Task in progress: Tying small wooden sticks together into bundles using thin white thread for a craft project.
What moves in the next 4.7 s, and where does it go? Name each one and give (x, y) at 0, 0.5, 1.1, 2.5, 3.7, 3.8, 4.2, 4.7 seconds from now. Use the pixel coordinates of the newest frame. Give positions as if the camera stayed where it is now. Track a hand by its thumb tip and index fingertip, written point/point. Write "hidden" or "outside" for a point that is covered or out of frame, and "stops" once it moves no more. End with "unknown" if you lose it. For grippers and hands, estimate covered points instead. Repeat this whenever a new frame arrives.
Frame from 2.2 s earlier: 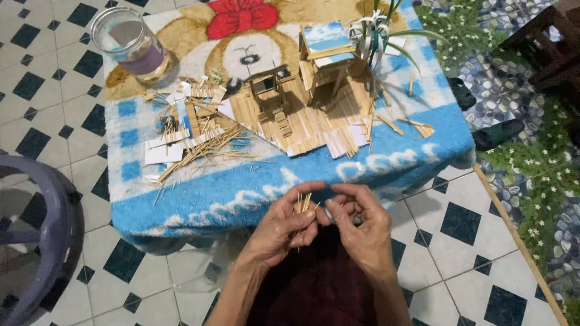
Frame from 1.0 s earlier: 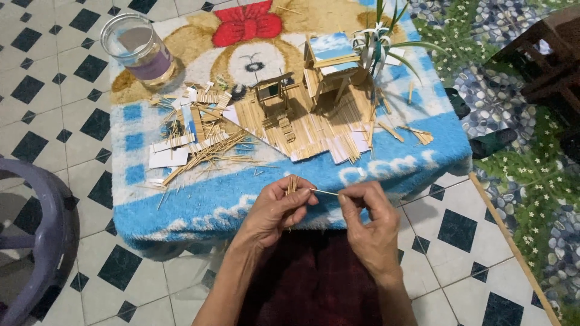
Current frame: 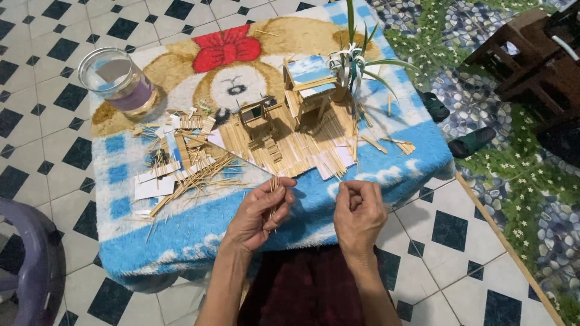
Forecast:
bundle of thin wooden sticks: (275, 197) (273, 196) (273, 197) (288, 225) (318, 264) (317, 264) (309, 254) (281, 256)
single thin wooden stick: (338, 178) (336, 176) (336, 176) (335, 198) (344, 247) (343, 247) (337, 244) (321, 216)
left hand: (283, 188)/(292, 184) (282, 187)/(292, 184) (282, 188)/(292, 183) (296, 221)/(310, 206) (335, 250)/(348, 255) (331, 249)/(345, 252) (329, 248)/(330, 244) (296, 244)/(302, 236)
right hand: (346, 185)/(346, 186) (343, 181)/(341, 183) (341, 181)/(340, 183) (341, 204)/(340, 208) (359, 244)/(357, 243) (360, 242)/(359, 242) (351, 242)/(349, 238) (337, 216)/(338, 213)

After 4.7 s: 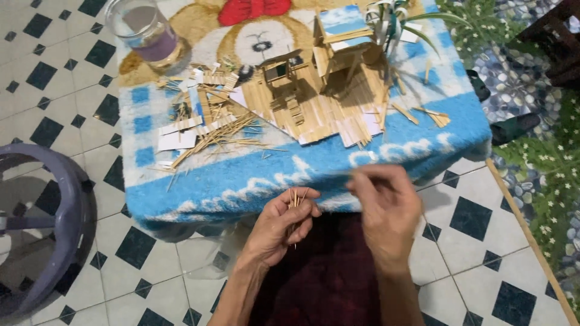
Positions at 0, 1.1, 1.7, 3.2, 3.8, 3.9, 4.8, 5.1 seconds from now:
bundle of thin wooden sticks: (295, 212) (280, 213) (265, 205) (276, 181) (294, 198) (295, 197) (276, 187) (272, 186)
single thin wooden stick: (339, 174) (315, 184) (265, 126) hidden hidden hidden hidden hidden
single thin wooden stick: hidden hidden hidden (297, 192) (320, 182) (317, 185) (301, 187) (298, 189)
left hand: (311, 202)/(317, 196) (288, 187)/(305, 186) (274, 193)/(282, 171) (283, 169)/(282, 148) (309, 187)/(312, 179) (314, 185)/(314, 181) (300, 181)/(299, 182) (300, 178)/(298, 182)
right hand: (356, 175)/(358, 172) (328, 180)/(328, 179) (282, 145)/(277, 136) (311, 199)/(310, 204) (340, 191)/(335, 193) (337, 195)/(332, 197) (310, 199)/(305, 202) (305, 197)/(301, 204)

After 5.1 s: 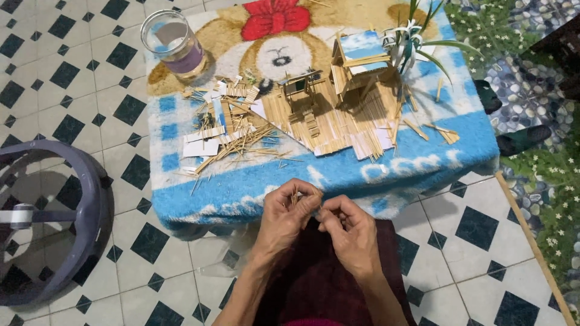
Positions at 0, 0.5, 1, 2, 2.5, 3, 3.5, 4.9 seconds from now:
bundle of thin wooden sticks: (295, 201) (289, 191) (309, 184) (315, 175) (307, 165) stops
single thin wooden stick: (318, 205) (317, 193) (337, 185) (381, 176) (386, 164) (380, 160) stops
left hand: (321, 195)/(319, 199) (310, 181)/(304, 182) (334, 177)/(330, 180) (334, 164)/(336, 165) (323, 157)/(327, 159) stops
right hand: (323, 212)/(319, 217) (341, 200)/(340, 213) (339, 195)/(336, 202) (385, 187)/(383, 189) (392, 174)/(390, 177) (389, 168)/(387, 171) stops

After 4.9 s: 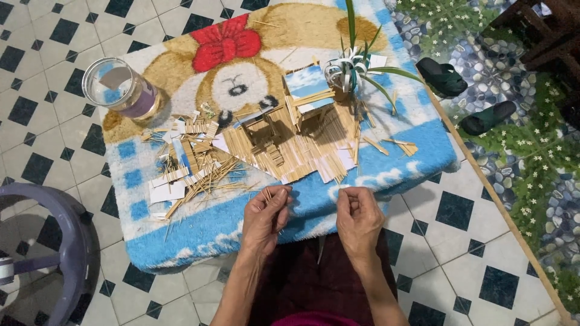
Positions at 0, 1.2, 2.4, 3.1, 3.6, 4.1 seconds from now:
bundle of thin wooden sticks: (269, 199) (268, 198) (288, 262) (303, 311) outside (267, 263)
single thin wooden stick: (339, 184) (338, 182) hidden hidden (321, 325) (354, 247)
left hand: (284, 189)/(288, 189) (284, 189)/(287, 190) (313, 247)/(315, 261) (325, 308)/(326, 310) (313, 324)/(322, 322) (286, 254)/(295, 252)
right hand: (344, 191)/(345, 195) (342, 190)/(342, 192) (314, 238)/(310, 230) (320, 284)/(320, 292) outside/(328, 325) (369, 255)/(370, 255)

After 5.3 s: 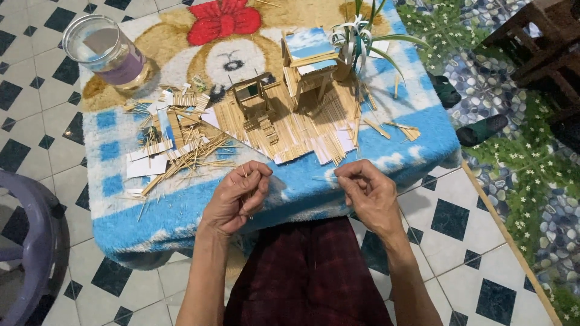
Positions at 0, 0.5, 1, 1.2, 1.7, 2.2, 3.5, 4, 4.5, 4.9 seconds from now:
single thin wooden stick: (324, 176) (326, 176) (325, 172) (327, 172) (326, 170) (330, 174) (332, 169) stops

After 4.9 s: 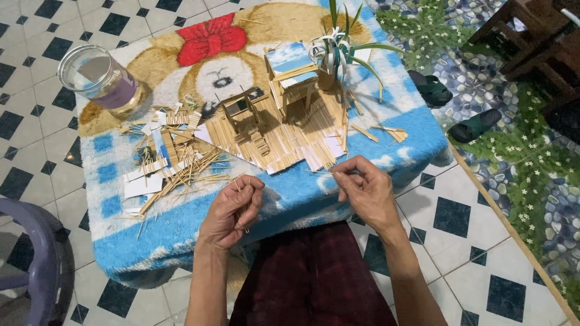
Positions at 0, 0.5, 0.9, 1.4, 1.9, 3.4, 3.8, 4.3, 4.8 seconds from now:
single thin wooden stick: (324, 172) (325, 170) (328, 170) (327, 169) (326, 174) (336, 184) (345, 192) (326, 177) (320, 168)
right hand: (338, 174)/(336, 175) (338, 173)/(336, 172) (343, 172)/(340, 170) (343, 171)/(341, 170) (342, 175)/(339, 174) (346, 189)/(347, 192) (356, 201)/(355, 203) (333, 181)/(333, 184) (326, 172)/(328, 176)

